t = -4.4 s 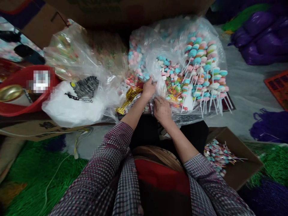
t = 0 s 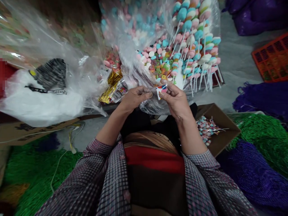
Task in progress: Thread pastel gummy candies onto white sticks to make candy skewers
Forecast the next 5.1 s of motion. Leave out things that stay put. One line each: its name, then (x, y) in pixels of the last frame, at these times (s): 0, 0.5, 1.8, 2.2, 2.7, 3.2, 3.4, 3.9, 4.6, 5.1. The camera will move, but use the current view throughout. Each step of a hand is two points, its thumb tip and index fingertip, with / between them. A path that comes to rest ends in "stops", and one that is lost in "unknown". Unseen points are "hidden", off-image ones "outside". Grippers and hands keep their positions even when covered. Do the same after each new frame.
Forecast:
clear printed candy wrapper: (154, 92) (155, 95) (149, 85) (147, 84) (150, 89) (154, 95) (154, 95) (158, 98) (171, 64) (204, 54)
pastel candy skewer: hidden hidden (176, 72) (177, 81) (181, 94) (180, 101) (179, 101) (175, 105) (177, 96) (188, 98)
left hand: (154, 94)/(149, 95) (156, 94)/(148, 101) (144, 87)/(144, 86) (141, 85)/(143, 84) (144, 88)/(148, 89) (149, 92)/(151, 95) (148, 92)/(151, 95) (158, 91)/(164, 93) (187, 79)/(176, 83) (219, 115)/(207, 91)
right hand: (157, 92)/(158, 82) (157, 90)/(159, 94) (179, 80)/(178, 88) (183, 93)/(180, 98) (199, 101)/(195, 103) (199, 104)/(197, 106) (197, 105)/(196, 106) (187, 109)/(187, 109) (183, 109)/(179, 106) (190, 115)/(183, 111)

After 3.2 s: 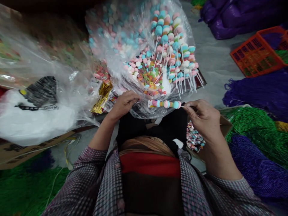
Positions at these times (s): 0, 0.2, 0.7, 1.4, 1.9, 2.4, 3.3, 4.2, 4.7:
clear printed candy wrapper: (144, 101) (144, 102) (145, 104) (151, 74) (171, 68) (164, 83) (160, 86) (144, 73) (138, 68)
pastel candy skewer: (167, 104) (167, 105) (164, 109) (164, 100) (173, 102) (173, 111) (163, 111) (164, 92) (158, 93)
left hand: (138, 99)/(141, 101) (137, 99)/(142, 101) (144, 99)/(150, 100) (165, 87)/(160, 90) (192, 116)/(184, 95) (162, 74)/(170, 83) (178, 109)/(171, 93) unknown
right hand: (184, 106)/(183, 108) (183, 107)/(182, 108) (176, 111)/(175, 111) (171, 112)/(168, 109) (177, 117)/(171, 113) (187, 128)/(178, 125) (175, 122)/(168, 124) (167, 101)/(165, 106) (167, 102)/(164, 105)

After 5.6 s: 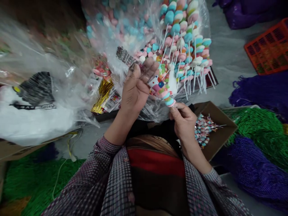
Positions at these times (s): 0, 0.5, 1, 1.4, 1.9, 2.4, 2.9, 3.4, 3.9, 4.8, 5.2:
clear printed candy wrapper: (137, 68) (143, 63) (143, 65) (139, 78) (135, 69) (137, 67) (136, 78) (146, 68) (151, 71) (144, 76) (143, 75)
pastel candy skewer: (164, 94) (161, 96) (164, 95) (160, 94) (149, 87) (151, 90) (143, 85) (147, 70) (151, 71) (144, 76) (144, 77)
left hand: (136, 67)/(142, 58) (149, 70)/(153, 67) (164, 85)/(166, 79) (152, 75)/(159, 83) (148, 75)/(157, 82) (131, 62)/(137, 56) (150, 76)/(153, 88) (129, 74)/(148, 73) (157, 83)/(162, 84) (146, 81)/(152, 84) (156, 91)/(161, 92)
right hand: (170, 108)/(169, 106) (169, 108)/(164, 112) (168, 106)/(163, 112) (165, 106)/(162, 106) (162, 108)/(161, 107) (161, 110)/(159, 111) (160, 106)/(155, 109) (157, 108)/(154, 112) (156, 103)/(154, 111) (155, 105)/(152, 109) (150, 106)/(148, 112)

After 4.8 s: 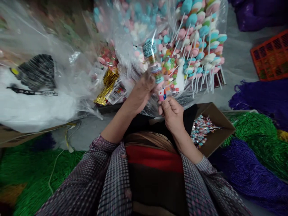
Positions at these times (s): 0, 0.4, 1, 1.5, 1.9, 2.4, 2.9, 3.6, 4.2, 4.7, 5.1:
clear printed candy wrapper: (155, 67) (153, 66) (177, 75) (145, 65) (87, 68) (87, 71) (91, 70) (95, 68) (99, 65) (123, 59) (129, 60)
pastel candy skewer: (155, 68) (154, 69) (175, 78) (144, 69) (89, 70) (89, 73) (93, 73) (97, 71) (101, 68) (123, 62) (128, 63)
gold twist tie: hidden hidden hidden hidden hidden hidden hidden (120, 74) (124, 72) (124, 81) (128, 80)
left hand: (158, 73)/(162, 78) (167, 85)/(170, 86) (168, 101)/(164, 105) (138, 87)/(136, 97) (100, 82)/(107, 87) (98, 82)/(106, 85) (99, 80)/(108, 85) (103, 79)/(109, 83) (104, 74)/(114, 83) (125, 75)/(128, 86) (124, 72)/(130, 85)
right hand: (163, 99)/(158, 104) (158, 101)/(154, 106) (160, 84)/(158, 80) (132, 77)/(139, 75) (113, 69)/(113, 68) (108, 81)/(107, 84) (122, 74)/(122, 77) (120, 73)/(121, 76) (122, 63)/(125, 67) (125, 79)/(125, 80) (129, 80)/(130, 83)

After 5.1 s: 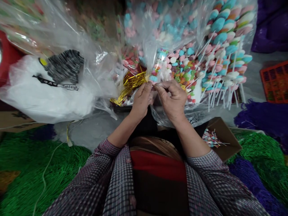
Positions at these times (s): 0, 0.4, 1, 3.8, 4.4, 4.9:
large clear plastic bag of pastel candies: (175, 33) (175, 33) (175, 33) (175, 33) (178, 35) (181, 37)
clear printed candy wrapper: (159, 66) (171, 72) (168, 67) hidden hidden hidden
pastel candy skewer: (158, 69) (169, 75) (166, 70) hidden hidden hidden
gold twist tie: (153, 85) (159, 92) (160, 86) hidden hidden hidden
left hand: (150, 77)/(152, 89) (158, 83)/(155, 102) (156, 77)/(159, 93) (159, 96)/(154, 87) (169, 85)/(164, 76) (171, 86)/(175, 81)
right hand: (155, 85)/(154, 88) (158, 90)/(158, 89) (160, 83)/(158, 88) (273, 134)/(278, 123) (171, 83)/(168, 84) (182, 74)/(179, 79)

